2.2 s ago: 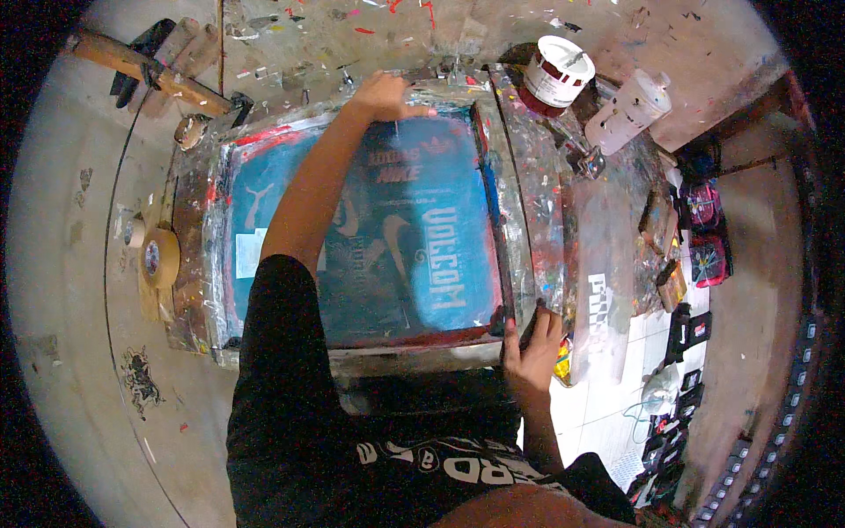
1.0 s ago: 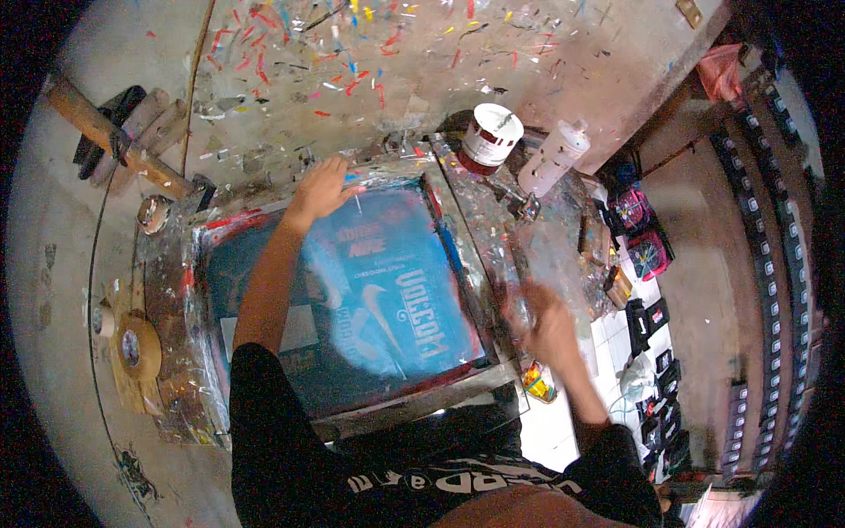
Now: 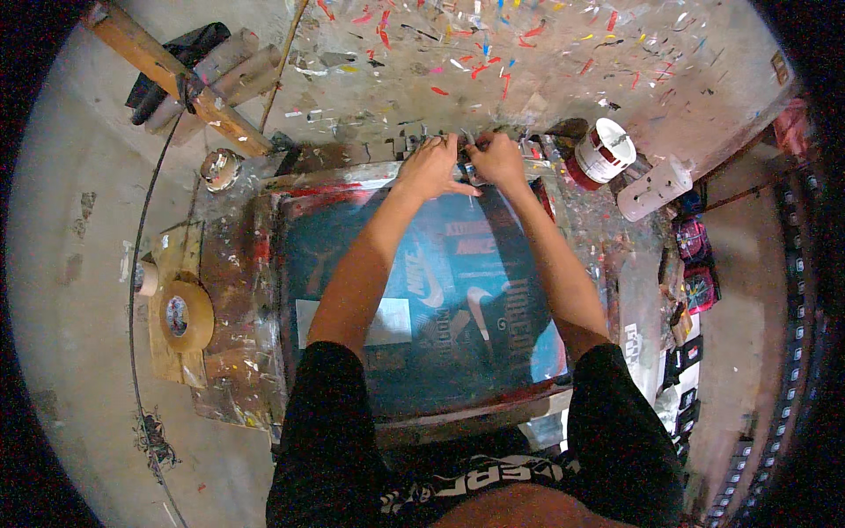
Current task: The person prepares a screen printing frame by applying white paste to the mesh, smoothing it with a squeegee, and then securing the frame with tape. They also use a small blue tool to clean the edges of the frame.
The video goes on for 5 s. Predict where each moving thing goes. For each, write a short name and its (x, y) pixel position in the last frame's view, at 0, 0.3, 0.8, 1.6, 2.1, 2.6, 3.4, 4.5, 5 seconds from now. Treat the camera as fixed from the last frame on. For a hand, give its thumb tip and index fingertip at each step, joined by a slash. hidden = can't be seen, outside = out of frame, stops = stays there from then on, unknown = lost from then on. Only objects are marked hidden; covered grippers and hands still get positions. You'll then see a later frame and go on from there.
left hand: (473, 191)/(451, 142) (453, 175)/(454, 149) (453, 177)/(453, 151) (449, 182)/(448, 153) (456, 180)/(450, 154) (454, 179)/(452, 153) (458, 179)/(454, 152) (460, 172)/(459, 147) (462, 166)/(461, 153)
right hand: (469, 145)/(481, 146) (463, 146)/(475, 150) (479, 104)/(477, 124) (438, 140)/(459, 143) (443, 135)/(468, 147) (443, 138)/(456, 136) (438, 142)/(462, 142) (463, 137)/(461, 128) (449, 132)/(460, 124)

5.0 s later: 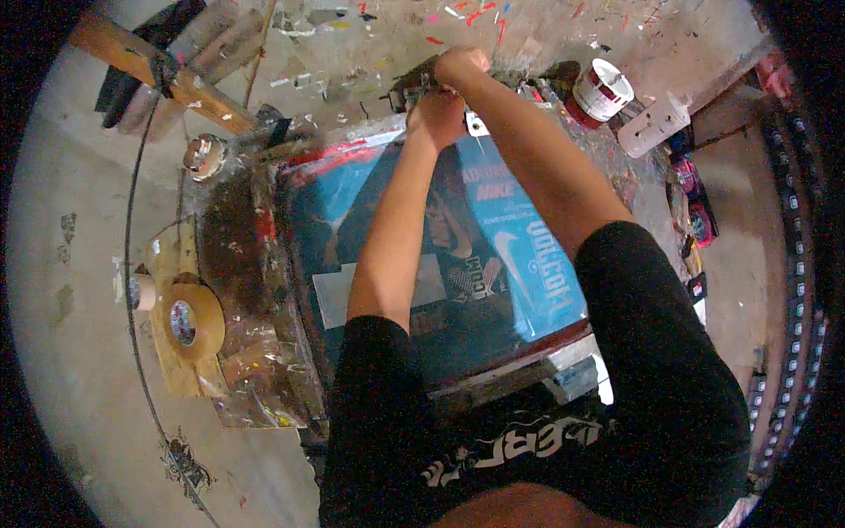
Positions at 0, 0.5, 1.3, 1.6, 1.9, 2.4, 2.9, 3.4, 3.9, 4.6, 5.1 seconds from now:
metal hinge clamp: (475, 123) (470, 125) (486, 117) (502, 115) (494, 121) (480, 122) (477, 124) stops
left hand: (460, 117)/(457, 104) (459, 127)/(452, 107) (459, 125)/(459, 105) (468, 118)/(466, 105) (474, 121)/(473, 103) (475, 131)/(457, 99) (464, 123)/(457, 106) (458, 129)/(453, 105) (461, 133)/(471, 100) stops
right hand: (441, 85)/(450, 76) (450, 77)/(469, 93) (456, 75)/(477, 79) (465, 80)/(479, 81) (466, 86)/(448, 74) (450, 87)/(444, 83) (438, 63)/(442, 51) (444, 66)/(454, 66) (448, 89)/(467, 89) (454, 88)/(444, 87) (442, 84)/(459, 84)

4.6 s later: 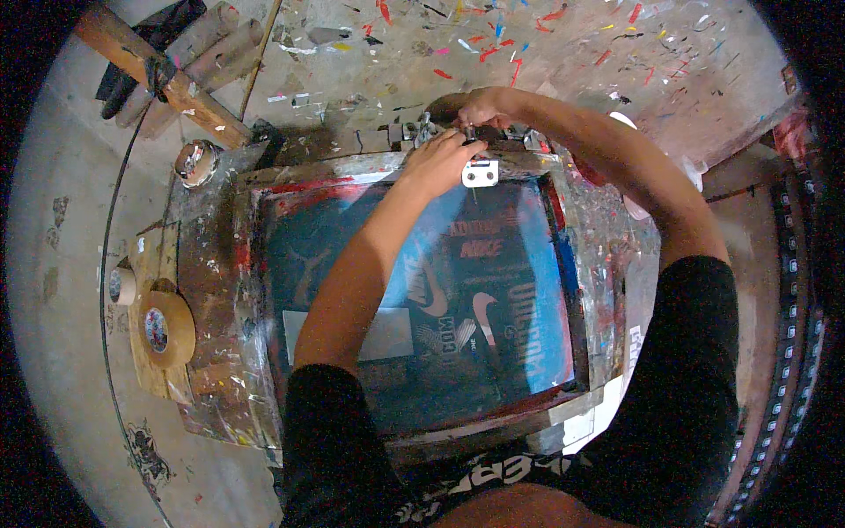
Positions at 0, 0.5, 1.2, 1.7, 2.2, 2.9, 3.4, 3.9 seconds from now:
screen printing frame with blue mesh: (412, 301) (413, 299) (421, 296) (408, 294) (437, 315) (446, 318) (446, 316) (443, 326)
left hand: (468, 164)/(482, 145) (464, 168)/(477, 140) (468, 160)/(485, 144) (450, 175)/(464, 142) (270, 395)/(230, 389) (258, 396)/(239, 396) (263, 397)/(238, 395) (236, 382)/(213, 372)
right hand: (462, 124)/(452, 121) (449, 119)/(468, 121) (467, 123)/(449, 114) (479, 141)/(496, 147) (577, 365)/(597, 340) (587, 365)/(604, 339) (585, 364)/(603, 339) (572, 366)/(590, 336)

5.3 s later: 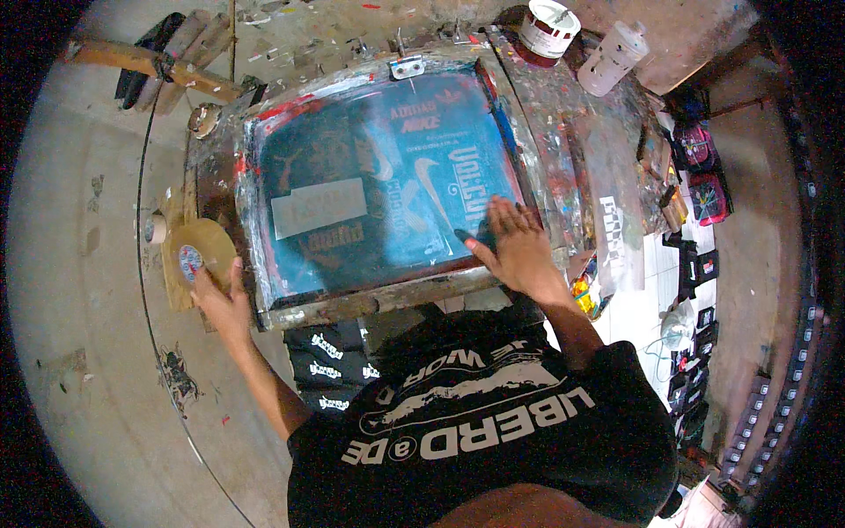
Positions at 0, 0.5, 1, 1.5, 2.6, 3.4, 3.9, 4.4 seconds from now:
large roll of clear packing tape: (201, 257) (288, 261) (415, 252) (448, 250) (363, 284) (370, 280) (433, 276) (447, 282)
left hand: (233, 262)/(205, 260) (329, 286)/(291, 267) (440, 295)/(403, 257) (474, 293)/(432, 240) (424, 334)/(393, 283) (439, 332)/(407, 286) (478, 331)/(447, 295) (489, 335)/(461, 296)
right hand: (474, 239)/(488, 206) (487, 231)/(513, 224) (433, 284)/(414, 194) (457, 274)/(441, 235) (388, 298)/(382, 272) (384, 291)/(377, 271) (463, 289)/(455, 261) (496, 288)/(490, 276)

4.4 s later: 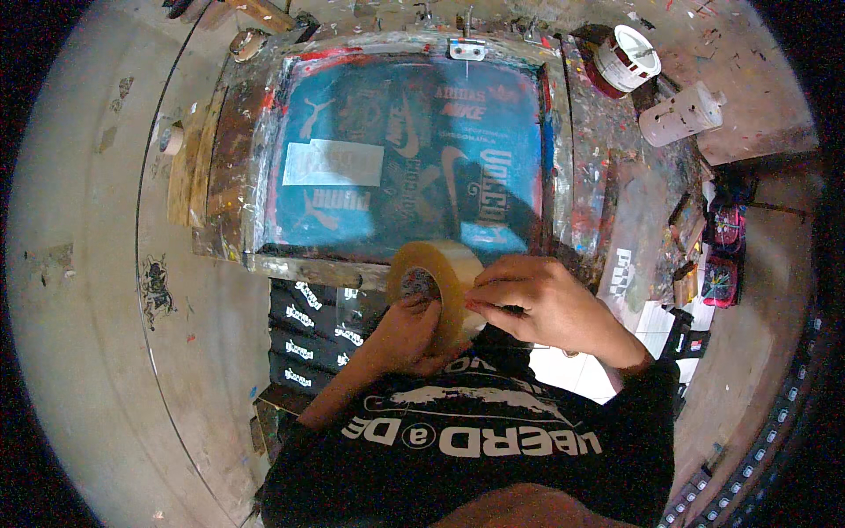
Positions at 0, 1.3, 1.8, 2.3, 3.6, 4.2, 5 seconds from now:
large roll of clear packing tape: (433, 288) (414, 277) (413, 282) (415, 279) (386, 252) (390, 251) (271, 264)
left hand: (459, 348)/(445, 301) (438, 344)/(429, 290) (429, 348)/(422, 298) (430, 348)/(420, 298) (407, 316)/(391, 266) (412, 298)/(403, 257) (317, 263)/(288, 248)
right hand: (480, 311)/(478, 297) (454, 299)/(450, 286) (453, 306)/(456, 290) (457, 316)/(450, 285) (466, 274)/(445, 253) (424, 253)/(408, 222) (540, 91)/(548, 96)

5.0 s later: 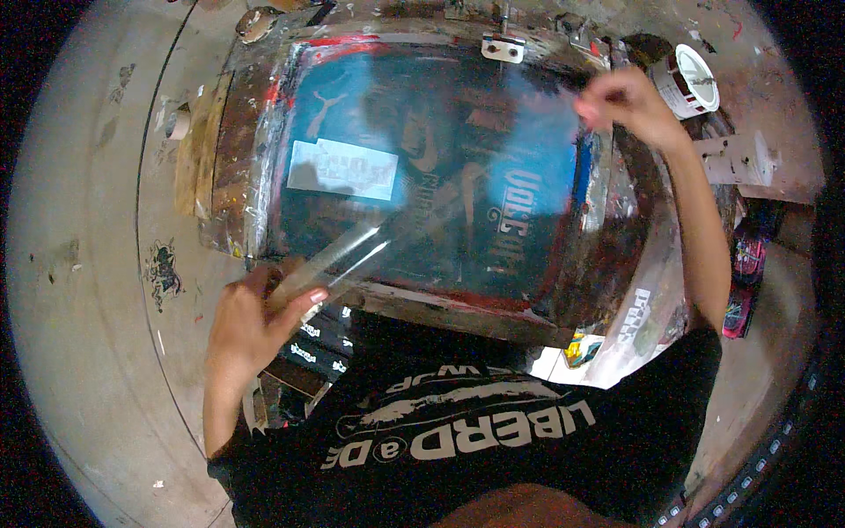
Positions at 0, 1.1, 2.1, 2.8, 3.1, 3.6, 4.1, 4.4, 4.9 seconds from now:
large roll of clear packing tape: (271, 290) (211, 400) (311, 238) stops
strip of clear tape: (442, 191) hidden (595, 236) (485, 187) (469, 189) (474, 203) stops
left hand: (316, 298)/(288, 275) (256, 436)/(243, 446) (344, 275)/(344, 255) (465, 258)/(461, 251) (455, 261)/(449, 254) (456, 272)/(443, 260) (455, 273)/(437, 252) stops
right hand: (584, 113)/(592, 118) (680, 305)/(684, 312) (674, 239)/(674, 217) (510, 116)/(494, 103) (501, 123)/(490, 112) stops

